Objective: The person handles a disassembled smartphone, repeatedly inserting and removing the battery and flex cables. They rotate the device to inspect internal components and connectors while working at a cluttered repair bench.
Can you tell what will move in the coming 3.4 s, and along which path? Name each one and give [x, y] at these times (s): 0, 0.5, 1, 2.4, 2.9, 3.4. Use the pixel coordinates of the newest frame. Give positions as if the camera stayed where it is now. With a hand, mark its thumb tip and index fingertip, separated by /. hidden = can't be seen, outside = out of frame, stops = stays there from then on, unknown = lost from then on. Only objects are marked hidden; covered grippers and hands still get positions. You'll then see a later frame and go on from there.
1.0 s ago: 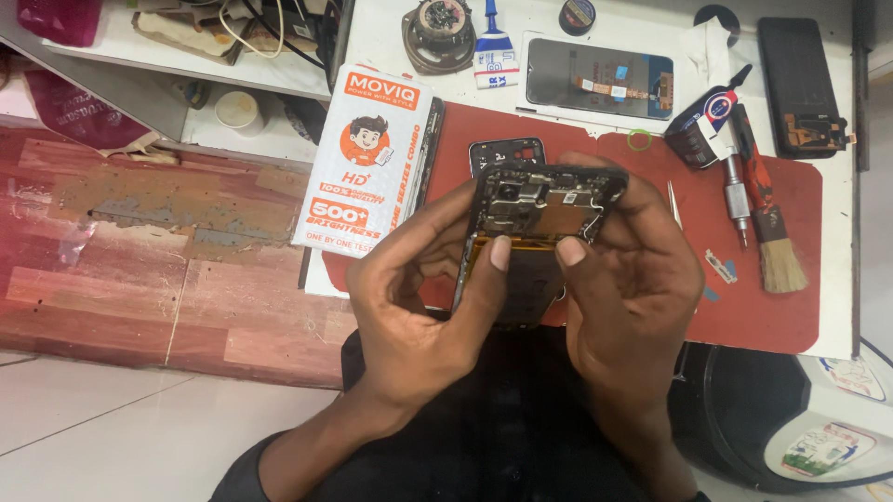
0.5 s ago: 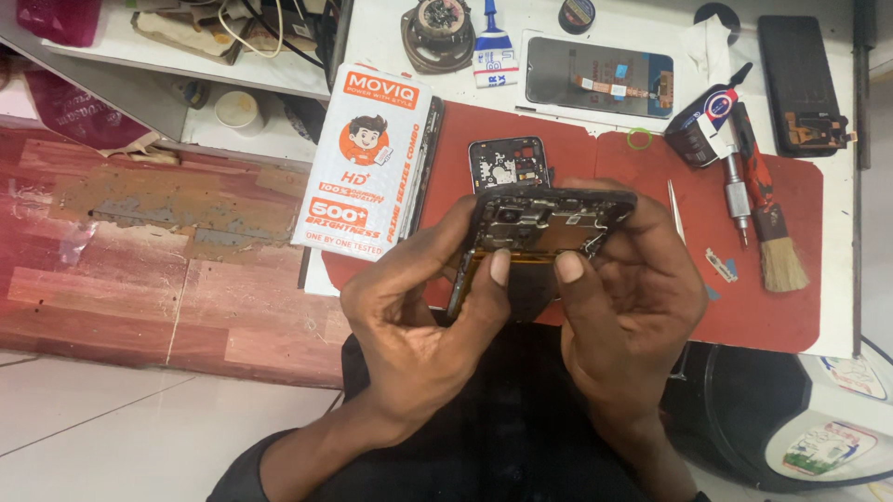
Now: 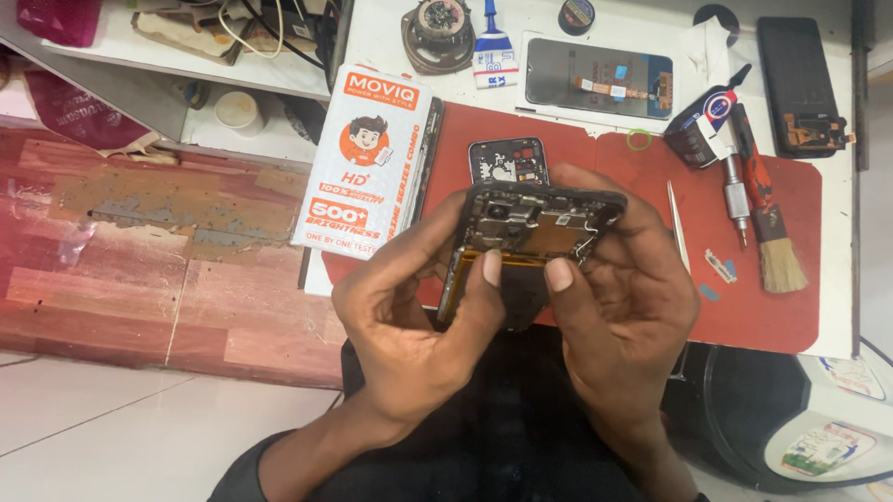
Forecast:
opened smartphone with yellow-edged battery: [525, 252] [492, 212] [525, 289] [445, 240] stops
left hand: [496, 266]/[472, 196] [467, 223]/[431, 148] [503, 278]/[505, 262] [420, 231]/[423, 217] stops
right hand: [553, 259]/[581, 192] [523, 244]/[519, 176] [573, 278]/[505, 250] [475, 254]/[465, 236] stops

